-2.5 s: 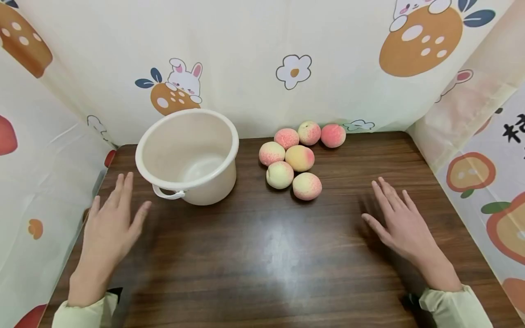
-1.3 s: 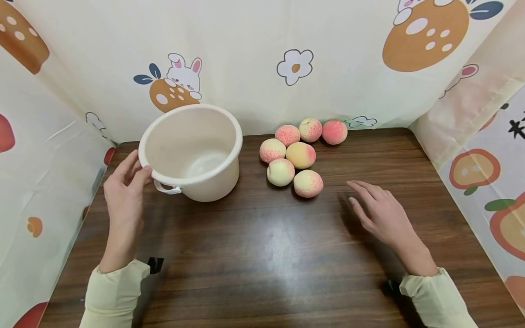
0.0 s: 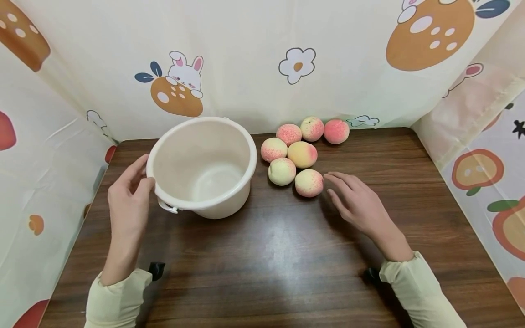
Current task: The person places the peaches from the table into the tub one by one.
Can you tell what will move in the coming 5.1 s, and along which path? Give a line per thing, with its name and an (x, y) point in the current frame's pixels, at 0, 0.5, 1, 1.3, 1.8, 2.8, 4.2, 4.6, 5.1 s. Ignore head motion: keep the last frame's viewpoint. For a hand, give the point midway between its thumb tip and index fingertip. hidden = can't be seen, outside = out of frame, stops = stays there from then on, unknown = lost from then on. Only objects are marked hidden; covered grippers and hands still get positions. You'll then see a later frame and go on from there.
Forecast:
yellow and pink speckled peach: (309, 183) (309, 183) (309, 183) (309, 183) (307, 183) (307, 174) (272, 137) (248, 142) (227, 152)
left hand: (146, 165) (145, 158) (150, 156) (154, 155) stops
right hand: (328, 185) (320, 183) (313, 183) (305, 184) (294, 184) (299, 175) (259, 138) (235, 143) (214, 159)

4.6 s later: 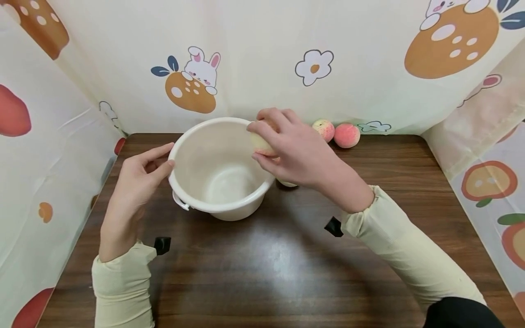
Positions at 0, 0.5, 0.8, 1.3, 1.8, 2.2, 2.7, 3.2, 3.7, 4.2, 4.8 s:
yellow and pink speckled peach: (265, 141) (243, 150) (240, 157) (237, 167) (241, 176) (248, 181) (251, 182) stops
right hand: (252, 143) (230, 157) (229, 164) (231, 178) (242, 186) (250, 187) (250, 189) (245, 190) (236, 189) (231, 176) (234, 169)

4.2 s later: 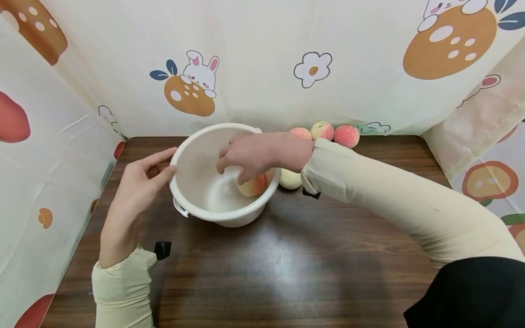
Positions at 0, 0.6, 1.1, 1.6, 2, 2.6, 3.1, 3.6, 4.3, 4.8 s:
right hand: (231, 179) (233, 172) (243, 163) (260, 154) (270, 150) (281, 155) (281, 165) (280, 172) (278, 179) (277, 182)

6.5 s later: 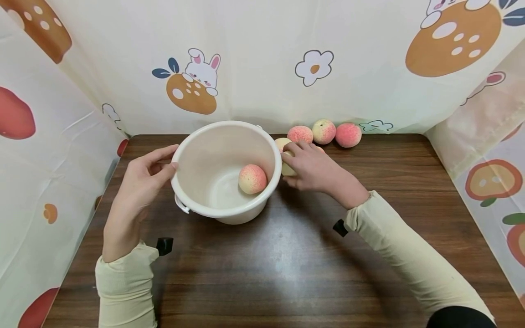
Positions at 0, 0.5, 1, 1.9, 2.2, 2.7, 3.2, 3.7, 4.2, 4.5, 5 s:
pale yellow-green peach: (293, 164) (296, 150) (296, 141) (281, 133) (273, 133) (259, 138) (244, 149) (231, 166) (224, 178) (220, 185) (219, 193)
right hand: (282, 168) (287, 156) (284, 147) (269, 139) (263, 139) (250, 144) (236, 156) (221, 173) (214, 184) (211, 192) (211, 201)

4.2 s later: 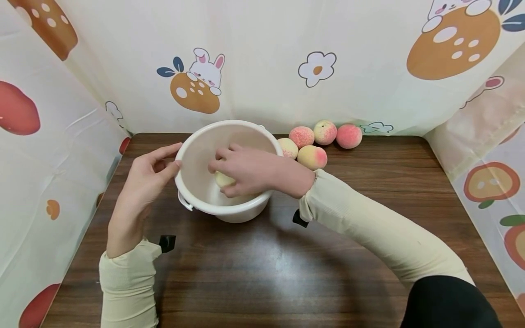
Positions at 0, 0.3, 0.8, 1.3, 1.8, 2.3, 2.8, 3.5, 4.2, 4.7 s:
pale yellow-green peach: (228, 176) (224, 183) (223, 191) (226, 195) (229, 198) (230, 198) (233, 198) (234, 199) (238, 198) (238, 198)
right hand: (217, 182) (214, 191) (214, 199) (219, 203) (225, 206) (228, 212) (235, 216) (233, 215) (220, 199) (224, 186)

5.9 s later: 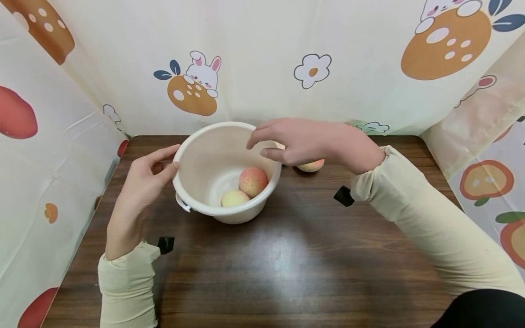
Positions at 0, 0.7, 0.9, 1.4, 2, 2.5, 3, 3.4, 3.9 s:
right hand: (256, 152) (281, 139) (286, 143) (293, 150) (298, 157) (301, 163) (301, 164) (300, 161) (301, 151)

